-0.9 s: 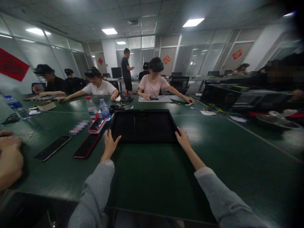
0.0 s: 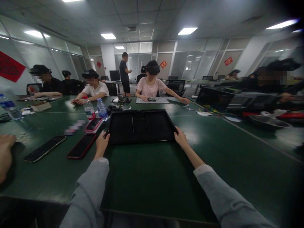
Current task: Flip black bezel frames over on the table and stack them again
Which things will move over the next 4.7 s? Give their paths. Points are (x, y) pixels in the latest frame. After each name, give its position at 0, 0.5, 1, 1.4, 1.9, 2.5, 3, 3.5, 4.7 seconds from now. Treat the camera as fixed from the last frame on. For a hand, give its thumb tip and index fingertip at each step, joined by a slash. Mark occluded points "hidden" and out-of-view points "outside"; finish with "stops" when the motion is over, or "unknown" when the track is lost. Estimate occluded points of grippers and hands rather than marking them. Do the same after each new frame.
left hand: (109, 135)/(107, 132) (109, 134)/(106, 133) (109, 135)/(107, 133) (108, 134)/(106, 133) (108, 134)/(106, 132) (109, 135)/(107, 130) (123, 139)/(123, 132) (124, 139)/(123, 134) (122, 137)/(122, 133)
right hand: (175, 133)/(175, 126) (175, 133)/(175, 127) (175, 133)/(174, 127) (175, 132)/(174, 127) (175, 132)/(175, 127) (175, 132)/(176, 127) (164, 135)/(162, 128) stops

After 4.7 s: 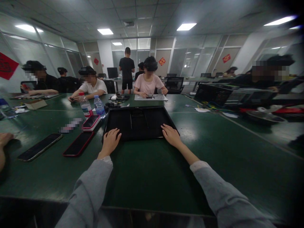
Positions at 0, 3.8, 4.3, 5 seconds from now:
black monitor bezel frame: (139, 123) (175, 108) (157, 112) (143, 119)
left hand: (120, 134)/(120, 130) (107, 129)/(107, 126) (110, 128)/(102, 124) (104, 128)/(106, 128)
right hand: (163, 131)/(161, 126) (203, 126)/(215, 118) (191, 128)/(199, 118) (179, 130)/(185, 121)

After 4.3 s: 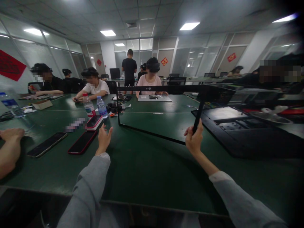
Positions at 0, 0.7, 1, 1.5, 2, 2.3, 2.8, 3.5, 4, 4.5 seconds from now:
black monitor bezel frame: (157, 112) (144, 119) (143, 124) (143, 127) stops
left hand: (112, 128)/(104, 123) (107, 128)/(108, 127) (108, 130)/(108, 132) (109, 132)/(107, 132) stops
right hand: (190, 128)/(199, 119) (179, 130)/(185, 121) (176, 134)/(177, 125) (176, 132)/(176, 126) stops

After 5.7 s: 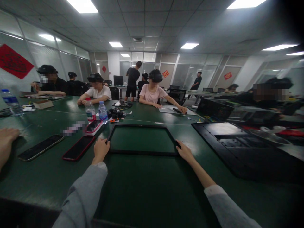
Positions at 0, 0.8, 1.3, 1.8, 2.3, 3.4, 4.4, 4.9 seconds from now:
black monitor bezel frame: (142, 139) (142, 139) (142, 137) (142, 139) (142, 139) (146, 127) (144, 124) (143, 131)
left hand: (109, 141)/(107, 140) (108, 141)/(107, 140) (108, 140)/(107, 138) (108, 140)/(107, 139) (108, 141)/(108, 140) (108, 134)/(106, 130) (105, 133)/(103, 128) (108, 136)/(107, 133)
right hand: (177, 146)/(176, 140) (177, 146)/(176, 140) (177, 146)/(176, 140) (178, 146)/(176, 140) (178, 146)/(176, 140) (182, 140)/(184, 133) (178, 140)/(180, 136) (177, 143)/(176, 140)

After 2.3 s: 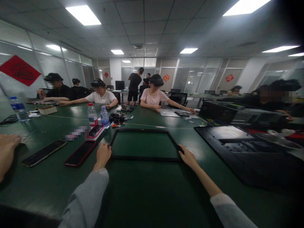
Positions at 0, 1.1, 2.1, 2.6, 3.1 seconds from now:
black monitor bezel frame: (144, 144) (147, 132) (145, 129) (144, 136) (144, 143)
left hand: (110, 146)/(109, 145) (109, 140)/(108, 136) (107, 139)/(104, 134) (109, 142)/(108, 138) (111, 146)/(110, 144)
right hand: (180, 151)/(178, 145) (184, 145)/(186, 137) (181, 145)/(183, 141) (180, 148)/(178, 144) (181, 149)/(176, 146)

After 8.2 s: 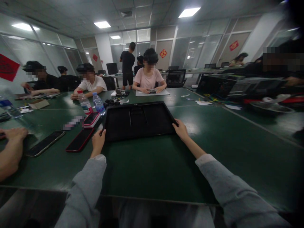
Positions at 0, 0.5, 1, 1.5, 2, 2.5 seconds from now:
left hand: (105, 130)/(103, 130) (108, 127)/(107, 127) (108, 126)/(106, 124) (136, 126)/(138, 121) stops
right hand: (173, 124)/(173, 119) (173, 121)/(173, 117) (173, 120)/(173, 116) (144, 125)/(141, 119) (144, 125)/(141, 121) (144, 125)/(141, 122)

